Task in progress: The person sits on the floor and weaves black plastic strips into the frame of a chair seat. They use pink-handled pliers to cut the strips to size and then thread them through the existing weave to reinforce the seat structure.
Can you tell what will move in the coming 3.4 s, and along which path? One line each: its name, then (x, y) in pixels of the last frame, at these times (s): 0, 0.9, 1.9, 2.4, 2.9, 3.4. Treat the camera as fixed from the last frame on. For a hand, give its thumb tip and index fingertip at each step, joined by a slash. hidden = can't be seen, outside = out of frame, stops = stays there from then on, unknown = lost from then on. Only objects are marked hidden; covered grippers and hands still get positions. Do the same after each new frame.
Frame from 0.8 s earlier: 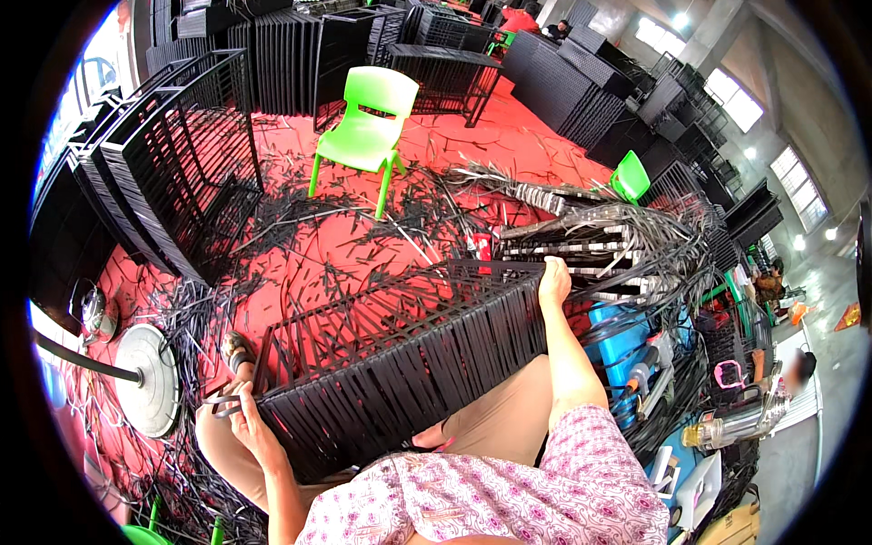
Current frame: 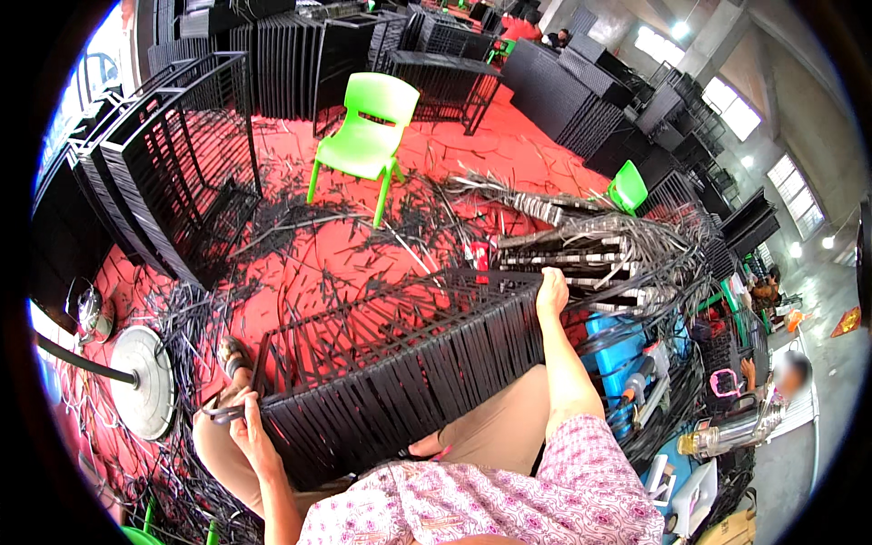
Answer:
black woven chair seat frame: (402, 368) (399, 372) (413, 366) (407, 376) (388, 386) (361, 402)
long black plastic strip: (402, 343) (400, 346) (409, 334) (405, 345) (371, 358) (338, 380)
left hand: (247, 400)/(254, 393) (237, 403)/(246, 394) (236, 401)/(247, 393) (236, 398)/(251, 392) (236, 398)/(257, 391) (219, 401)/(240, 387)
right hand: (549, 272)/(545, 272) (549, 269)/(546, 269) (540, 264)/(541, 272) (553, 269)/(553, 279) (555, 258)/(560, 248) (260, 415)/(252, 383)

